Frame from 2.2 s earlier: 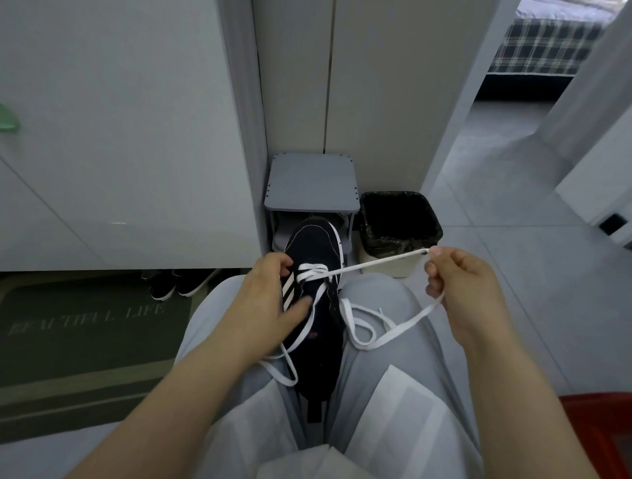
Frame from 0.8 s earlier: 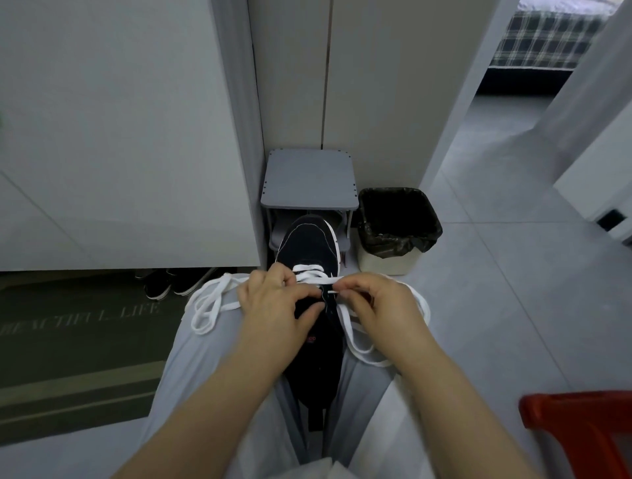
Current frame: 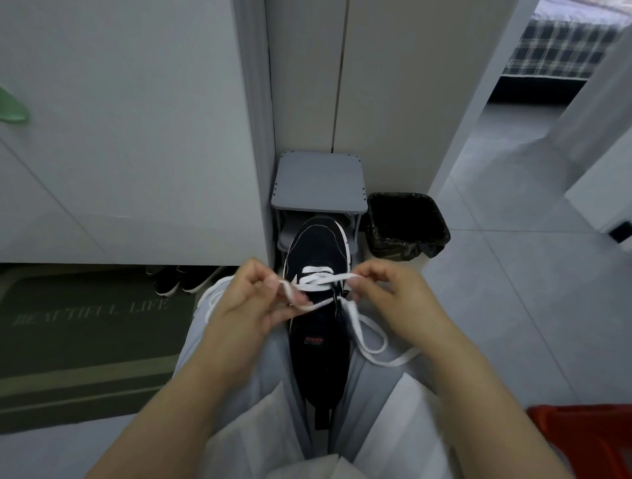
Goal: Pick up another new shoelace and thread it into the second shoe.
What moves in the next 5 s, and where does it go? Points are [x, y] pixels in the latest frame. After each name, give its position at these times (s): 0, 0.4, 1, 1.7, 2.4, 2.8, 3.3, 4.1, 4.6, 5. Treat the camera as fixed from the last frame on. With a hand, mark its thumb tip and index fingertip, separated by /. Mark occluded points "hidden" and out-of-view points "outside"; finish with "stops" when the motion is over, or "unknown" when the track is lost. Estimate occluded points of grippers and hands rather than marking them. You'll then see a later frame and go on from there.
white flat shoelace: [326, 288] [333, 286] [330, 283] [320, 287] [301, 288] [290, 290] [258, 318] [296, 296] [297, 291] [283, 290]
left hand: [279, 275]/[279, 289] [306, 283]/[294, 293] [324, 315]/[323, 296] [293, 290]/[284, 303] [268, 278]/[255, 292] [259, 322]/[254, 264] [280, 247]/[269, 270] [230, 220]/[238, 230] [291, 246]/[292, 264] [201, 262]/[203, 274]
right hand: [346, 279]/[343, 287] [388, 239]/[380, 268] [395, 230]/[381, 251] [372, 267]/[364, 277] [322, 305]/[336, 277] [330, 306]/[327, 280] [302, 300]/[296, 289] [388, 260]/[379, 274] [357, 267]/[346, 277] [372, 286]/[350, 283]

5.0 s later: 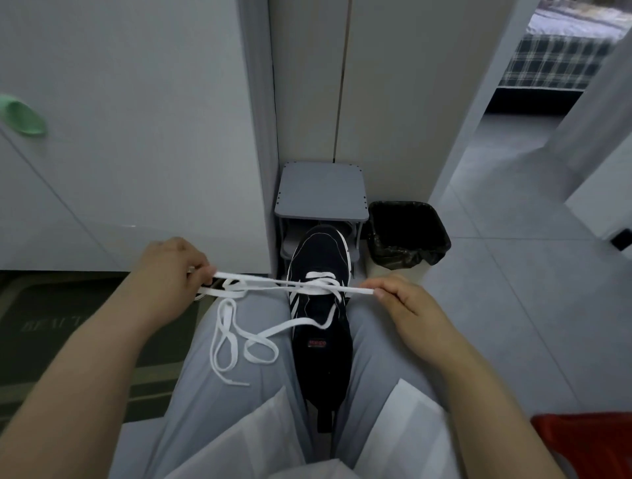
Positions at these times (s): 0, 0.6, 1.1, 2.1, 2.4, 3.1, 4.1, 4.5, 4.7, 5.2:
white flat shoelace: [286, 294] [297, 295] [296, 295] [305, 301] [295, 303] [297, 301] [321, 296] [341, 295] [339, 299] [320, 300]
left hand: [208, 267]/[210, 279] [294, 288]/[295, 296] [296, 295]/[296, 299] [284, 267]/[285, 276] [290, 273]/[294, 282] [290, 250]/[303, 267] [322, 297]/[311, 263] [313, 314]/[307, 261] [315, 314]/[306, 267] [279, 300]/[279, 307]
right hand: [372, 290]/[351, 287] [315, 295]/[312, 293] [311, 299]/[303, 288] [434, 254]/[446, 270] [317, 302]/[316, 294] [321, 303]/[317, 296] [353, 291]/[356, 301] [427, 270]/[423, 280] [412, 288]/[413, 299] [357, 381]/[359, 370]

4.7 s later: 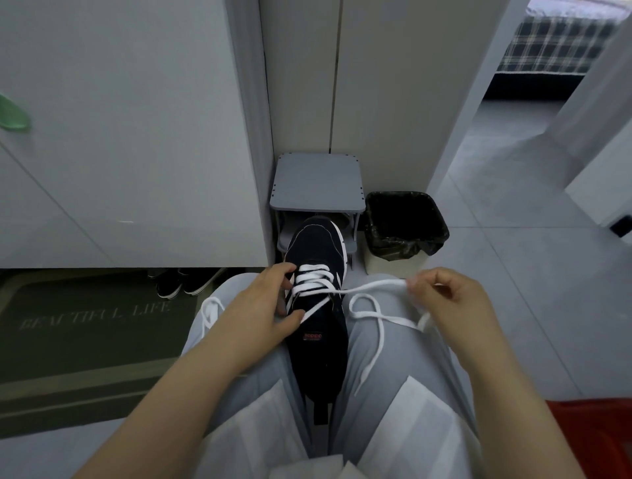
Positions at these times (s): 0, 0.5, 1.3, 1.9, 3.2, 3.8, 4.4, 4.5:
white flat shoelace: [334, 292] [314, 294] [320, 290] [320, 290] [321, 292] [318, 293] [309, 294] [311, 294]
left hand: [309, 308]/[300, 260] [272, 294]/[272, 301] [329, 316]/[330, 307] [327, 315]/[325, 317] [275, 252]/[279, 266] [302, 267]/[299, 297] [294, 284]/[283, 306] [281, 260]/[282, 282]
right hand: [408, 279]/[409, 291] [352, 375]/[354, 363] [349, 308]/[341, 305] [352, 287]/[347, 282] [401, 265]/[386, 278] [377, 280]/[367, 287] [348, 299]/[349, 302] [337, 306]/[340, 302]

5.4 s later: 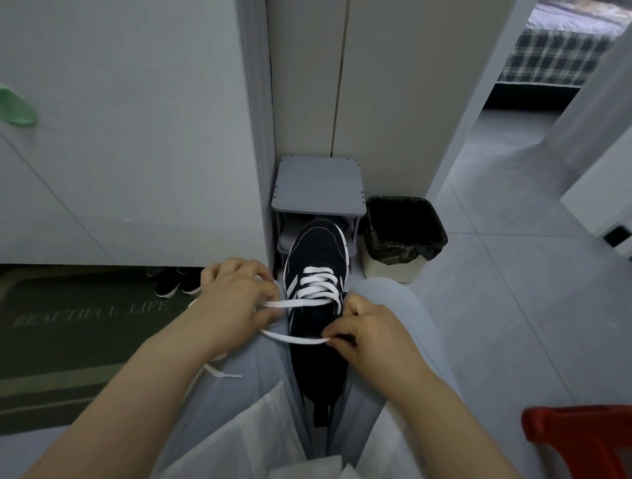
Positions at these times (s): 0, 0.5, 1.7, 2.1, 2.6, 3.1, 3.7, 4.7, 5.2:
white flat shoelace: [306, 299] [259, 310] [317, 304] [319, 301] [309, 290] [309, 291] [306, 290] [322, 302] [322, 301]
left hand: [292, 302]/[290, 303] [311, 221]/[321, 239] [267, 241]/[271, 228] [306, 275]/[306, 288] [290, 288]/[305, 286] [290, 316]/[294, 315] [282, 326]/[286, 329] [283, 281]/[283, 283] [273, 268]/[274, 290]
right hand: [325, 345]/[318, 336] [275, 279]/[266, 256] [356, 266]/[340, 285] [342, 281]/[327, 287] [294, 301]/[311, 294] [329, 339]/[306, 335] [306, 317]/[303, 305] [402, 256]/[405, 266] [364, 275]/[361, 282]

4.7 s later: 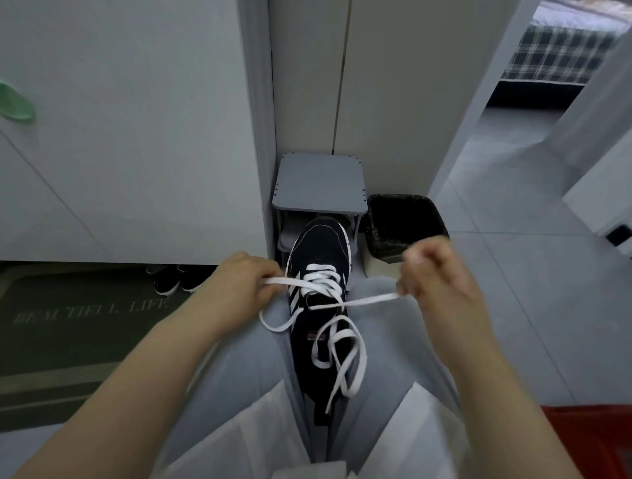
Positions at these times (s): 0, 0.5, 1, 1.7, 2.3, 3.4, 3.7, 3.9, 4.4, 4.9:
white flat shoelace: [324, 301] [323, 300] [312, 297] [320, 296] [338, 299] [326, 300] [324, 296] [332, 297] [339, 297] [333, 296]
left hand: [285, 279]/[284, 281] [275, 266]/[275, 288] [277, 264]/[280, 292] [276, 273]/[274, 295] [298, 305]/[303, 288] [265, 299]/[273, 285] [268, 291]/[291, 264] [336, 345]/[338, 322] [355, 329]/[350, 316] [350, 320]/[345, 322]
right hand: [405, 255]/[408, 265] [366, 274]/[363, 281] [307, 307]/[309, 298] [314, 309]/[316, 302] [431, 241]/[425, 260] [438, 286]/[431, 298] [407, 288]/[404, 277] [388, 312]/[390, 299] [368, 304]/[373, 298] [340, 324]/[338, 317]

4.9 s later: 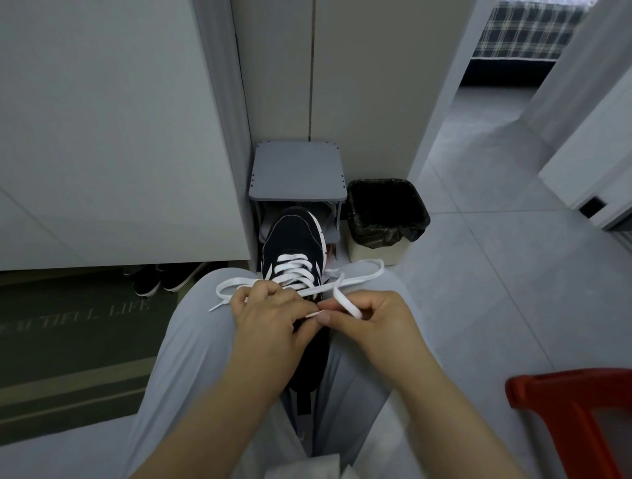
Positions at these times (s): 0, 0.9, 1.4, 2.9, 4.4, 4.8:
white flat shoelace: [308, 286] [302, 287] [292, 290] [286, 297] [280, 300] [274, 303]
left hand: [327, 309]/[323, 311] [310, 311]/[308, 318] [223, 268]/[210, 296] [222, 305]/[226, 300] [269, 293]/[265, 313] [266, 300]/[259, 306]
right hand: [317, 314]/[314, 307] [317, 305]/[315, 303] [380, 274]/[374, 282] [350, 290]/[358, 306] [307, 316]/[311, 304] [290, 342]/[292, 339]

